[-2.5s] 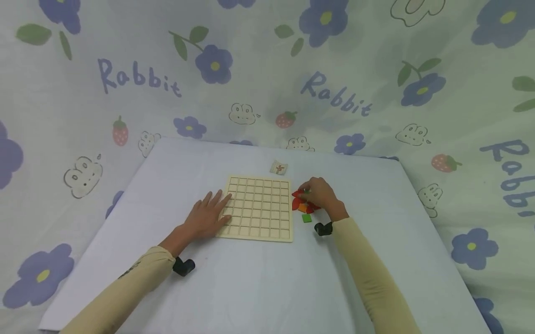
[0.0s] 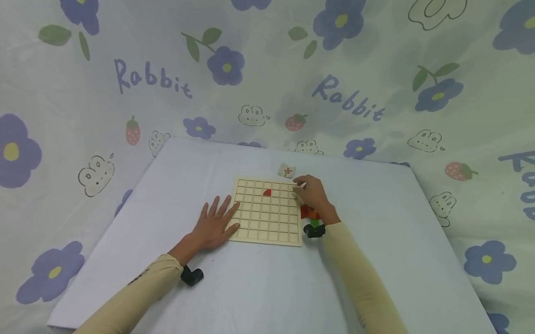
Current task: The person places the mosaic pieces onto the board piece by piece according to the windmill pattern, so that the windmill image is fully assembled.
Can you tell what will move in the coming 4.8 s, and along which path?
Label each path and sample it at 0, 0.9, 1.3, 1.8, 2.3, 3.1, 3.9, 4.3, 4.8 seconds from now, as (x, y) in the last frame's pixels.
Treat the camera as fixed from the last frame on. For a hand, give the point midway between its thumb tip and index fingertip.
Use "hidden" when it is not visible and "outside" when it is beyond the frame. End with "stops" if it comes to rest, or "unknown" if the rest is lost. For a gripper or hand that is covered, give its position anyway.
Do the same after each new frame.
red quarter-circle tile: hidden (304, 199) (304, 197) (293, 192) (269, 196) stops
right hand: (289, 186) (297, 197) (298, 199) (286, 192) (263, 198) (260, 202) (263, 202) (281, 201) (300, 208)

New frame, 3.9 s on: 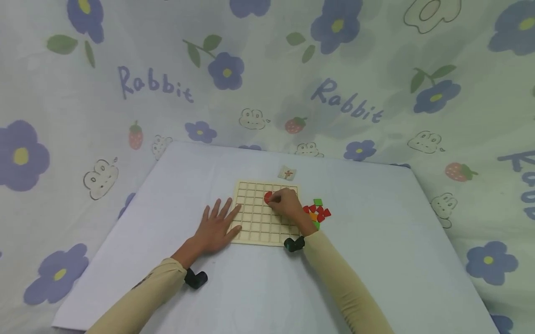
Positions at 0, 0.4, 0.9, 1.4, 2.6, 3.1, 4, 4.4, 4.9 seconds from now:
red quarter-circle tile: (306, 210) (306, 209) (306, 209) (307, 211) (279, 199) (275, 201) stops
right hand: (263, 205) (281, 203) (300, 210) (302, 216) (274, 200) (269, 202) (289, 208) (297, 221) (300, 223)

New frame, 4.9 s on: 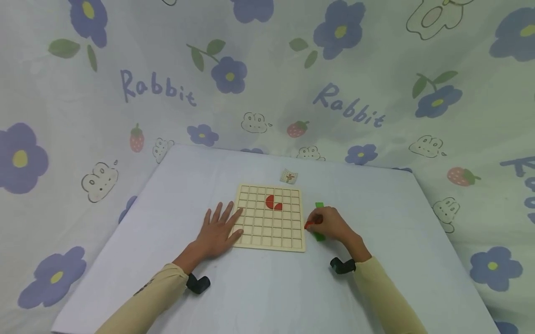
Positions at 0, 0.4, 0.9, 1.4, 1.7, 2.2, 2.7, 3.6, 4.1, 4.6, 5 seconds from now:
red quarter-circle tile: (308, 224) (303, 202) (295, 201) (288, 203) (286, 206) stops
red quarter-circle tile: hidden hidden hidden hidden hidden hidden (319, 213) (308, 209) (306, 209) (287, 205) (279, 210)
right hand: (303, 227) (298, 205) (289, 199) (282, 204) (280, 206) (298, 209) (312, 216) (315, 212) (303, 210) (283, 208) (275, 211)

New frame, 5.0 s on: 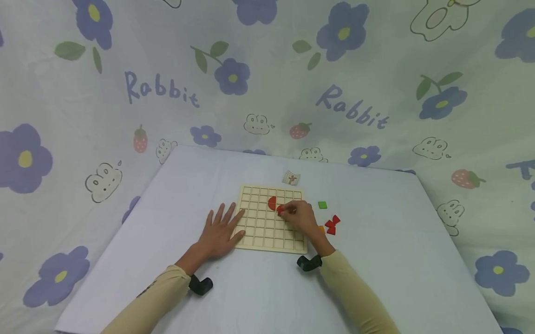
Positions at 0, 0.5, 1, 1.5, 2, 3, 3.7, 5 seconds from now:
red quarter-circle tile: (329, 224) (329, 224) (330, 224) (331, 224) (330, 224) (306, 210) (284, 220) (279, 223)
right hand: (277, 213) (277, 218) (303, 223) (326, 226) (326, 228) (302, 209) (279, 223) (279, 226)

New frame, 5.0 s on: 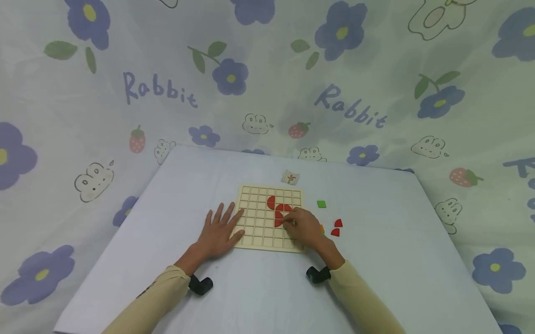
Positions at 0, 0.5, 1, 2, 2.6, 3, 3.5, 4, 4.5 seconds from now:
red quarter-circle tile: (339, 224) (339, 223) (339, 223) (281, 211) (271, 214) stops
right hand: (279, 226) (313, 219) (332, 226) (277, 211) (264, 213) (263, 215) (262, 217) (278, 214) (321, 228)

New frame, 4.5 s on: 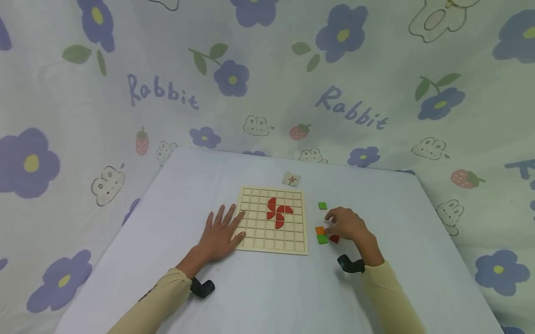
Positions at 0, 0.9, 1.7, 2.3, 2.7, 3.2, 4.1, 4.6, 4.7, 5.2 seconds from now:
red quarter-circle tile: (334, 238) (332, 235) (330, 229) (281, 209) (266, 206) (261, 211) (261, 213) stops
right hand: (322, 229) (326, 240) (324, 236) (275, 209) (260, 207) (253, 211) (255, 217) (283, 210) (295, 206) (321, 212)

